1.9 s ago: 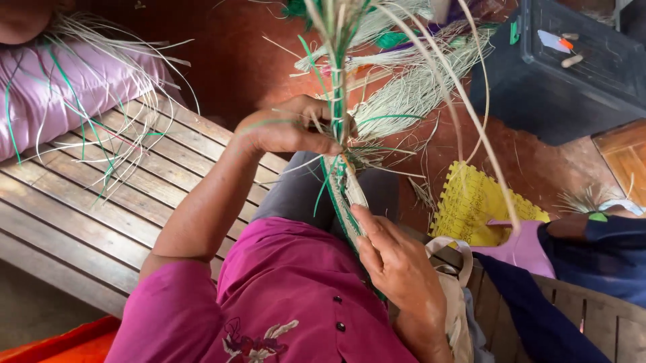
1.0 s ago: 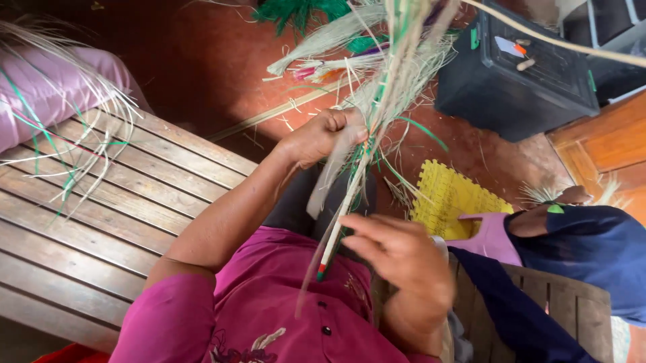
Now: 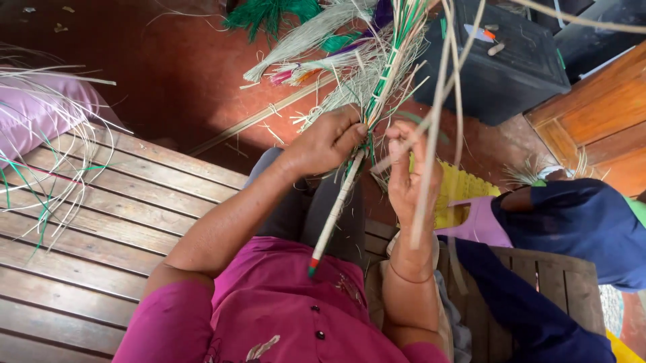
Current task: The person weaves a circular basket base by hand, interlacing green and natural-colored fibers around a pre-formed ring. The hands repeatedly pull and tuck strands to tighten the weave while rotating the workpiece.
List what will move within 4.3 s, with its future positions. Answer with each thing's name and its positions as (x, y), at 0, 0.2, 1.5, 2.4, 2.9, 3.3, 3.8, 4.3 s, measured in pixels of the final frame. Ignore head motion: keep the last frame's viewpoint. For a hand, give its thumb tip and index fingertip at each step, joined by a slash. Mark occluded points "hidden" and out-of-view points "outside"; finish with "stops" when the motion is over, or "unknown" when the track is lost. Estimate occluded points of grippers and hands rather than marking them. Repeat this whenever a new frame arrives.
green and cream woven disc with fiber bundle: (350, 179) (342, 184) (335, 195) (332, 194) (327, 201) (333, 200) stops
left hand: (364, 128)/(361, 134) (367, 130)/(367, 142) (353, 147)/(352, 155) (345, 153)/(332, 167) (349, 165)/(360, 163) (356, 167)/(359, 171) (350, 151)/(352, 157) (349, 154)/(349, 160)
right hand: (396, 142)/(393, 126) (382, 153)/(387, 127) (354, 149)/(361, 138) (373, 210)/(365, 201) (342, 178)/(381, 164) (349, 169)/(345, 164) (377, 161)/(374, 150) (340, 171)/(338, 166)

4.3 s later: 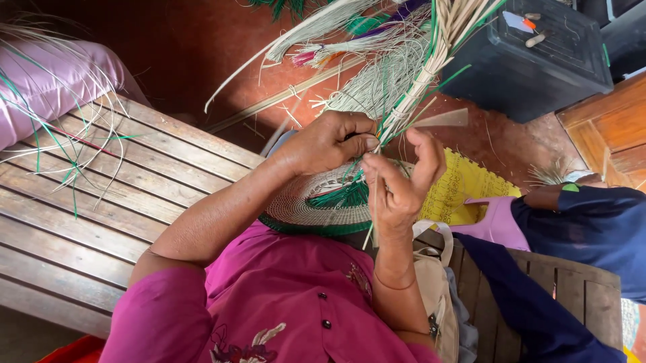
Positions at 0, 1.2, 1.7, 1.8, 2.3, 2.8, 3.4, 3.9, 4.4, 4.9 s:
green and cream woven disc with fiber bundle: (352, 185) (360, 188) (356, 188) (358, 187) (363, 191) (349, 181) (348, 186) (349, 189) (356, 179) (371, 188)
left hand: (375, 143)/(374, 149) (380, 148)/(372, 152) (379, 146)/(368, 148) (379, 145)/(365, 149) (378, 148)/(379, 153) (360, 139)/(339, 139) (356, 144)/(354, 147) (359, 148)/(342, 152) (365, 125)/(360, 132) (385, 134)/(380, 135)
right hand: (365, 160)/(364, 154) (379, 149)/(401, 125) (371, 166)/(363, 165) (376, 168)/(366, 166) (405, 166)/(418, 167) (364, 144)/(370, 113) (358, 153)/(350, 153) (366, 142)/(358, 141) (383, 138)/(385, 130) (375, 148)/(374, 140)

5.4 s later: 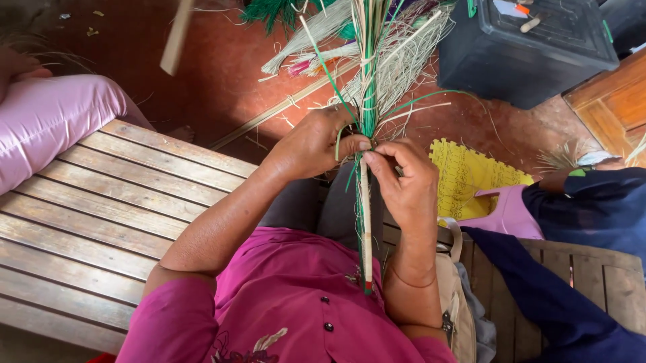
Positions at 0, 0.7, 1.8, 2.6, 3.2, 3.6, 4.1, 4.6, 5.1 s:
green and cream woven disc with fiber bundle: (364, 190) (360, 182) (359, 184) (357, 188) (347, 185) (355, 193) (338, 187) (327, 200) (330, 201)
left hand: (369, 143)/(358, 129) (372, 131)/(376, 134) (384, 135)/(382, 145) (376, 142)/(363, 147) (358, 140)/(345, 143) (364, 154)/(358, 158) (344, 147)/(333, 145) (336, 147)/(331, 150) (324, 152)/(318, 154)
right hand: (367, 153)/(374, 154) (406, 144)/(403, 129) (374, 144)/(381, 137) (383, 139)/(381, 136) (364, 166)/(356, 164) (398, 168)/(389, 150) (348, 158)/(355, 124) (326, 185)/(321, 184) (326, 171)/(339, 156)

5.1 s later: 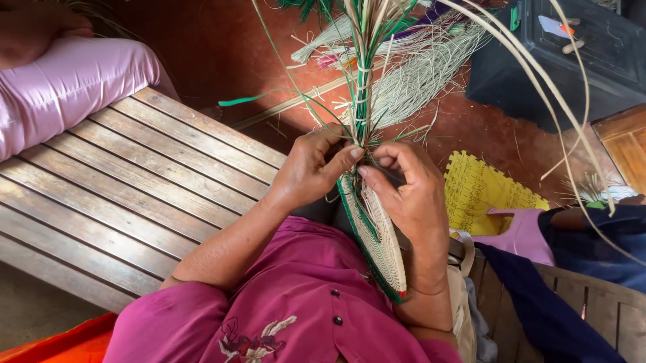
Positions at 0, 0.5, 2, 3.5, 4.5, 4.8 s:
green and cream woven disc with fiber bundle: (360, 198) (360, 198) (380, 189) stops
left hand: (361, 148)/(354, 149) (359, 145)/(343, 161) (398, 141)/(403, 142) (404, 147)/(390, 160) (411, 145)/(399, 152) (408, 147)/(398, 154)
right hand: (361, 167)/(376, 153) (365, 167)/(365, 170) (445, 168)/(445, 154) (400, 151)/(433, 130) (435, 137)/(437, 129) (407, 143)/(419, 137)

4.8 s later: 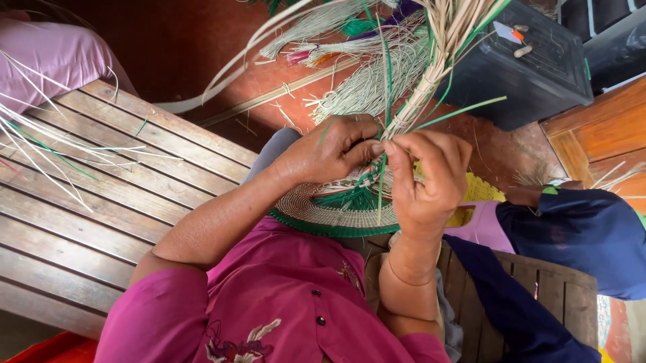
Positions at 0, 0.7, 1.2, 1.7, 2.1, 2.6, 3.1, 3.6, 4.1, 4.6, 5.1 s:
green and cream woven disc with fiber bundle: (360, 189) (358, 188) (356, 188) (339, 191) (345, 189) (352, 195) (332, 190) (330, 192) (326, 176) (348, 178) (348, 178)
left hand: (382, 145)/(373, 152) (376, 143)/(361, 153) (370, 144)/(360, 151) (367, 144)/(356, 149) (360, 147)/(355, 149) (366, 152)/(363, 156) (333, 151)/(330, 144) (330, 140)/(324, 146) (343, 109)/(328, 111) (368, 140)/(373, 136) (371, 132)/(364, 129)
right hand: (382, 142)/(394, 135) (377, 161)/(370, 156) (413, 135)/(406, 121) (350, 181)/(343, 179) (363, 162)/(361, 156) (387, 166)/(394, 154) (332, 157)/(343, 125) (328, 157)/(319, 154) (354, 216)/(340, 214) (395, 227)/(393, 217) (375, 149)/(371, 146)

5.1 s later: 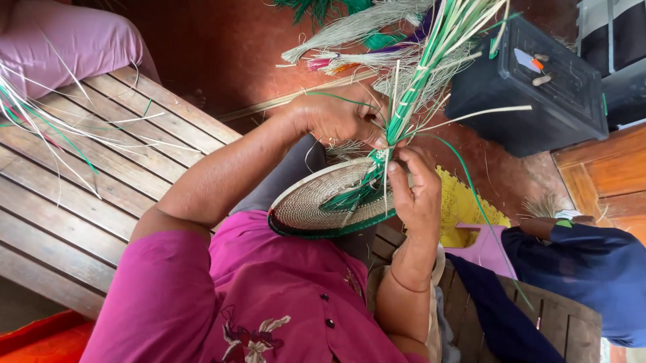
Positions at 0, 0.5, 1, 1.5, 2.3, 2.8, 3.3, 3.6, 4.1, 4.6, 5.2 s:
green and cream woven disc with fiber bundle: (364, 187) (369, 189) (373, 191) (355, 193) (370, 193) (376, 196) (380, 194) (359, 195) (369, 192) (370, 192) (374, 194)
left hand: (393, 144)/(386, 140) (394, 144)/(398, 149) (406, 159)/(413, 157) (392, 149)/(393, 149) (396, 152)/(395, 159) (408, 152)/(391, 157) (414, 154)/(397, 160) (404, 146)/(393, 156) (399, 148)/(379, 156) (395, 151)/(381, 160) (402, 151)/(389, 151)
right hand: (395, 161)/(391, 157) (419, 158)/(420, 146) (414, 143)/(406, 143) (369, 185)/(364, 178) (405, 158)/(395, 151) (414, 149)/(426, 136) (439, 142)/(449, 133) (375, 172)/(377, 167) (387, 167)/(409, 160) (394, 160)/(395, 157) (414, 148)/(424, 136)

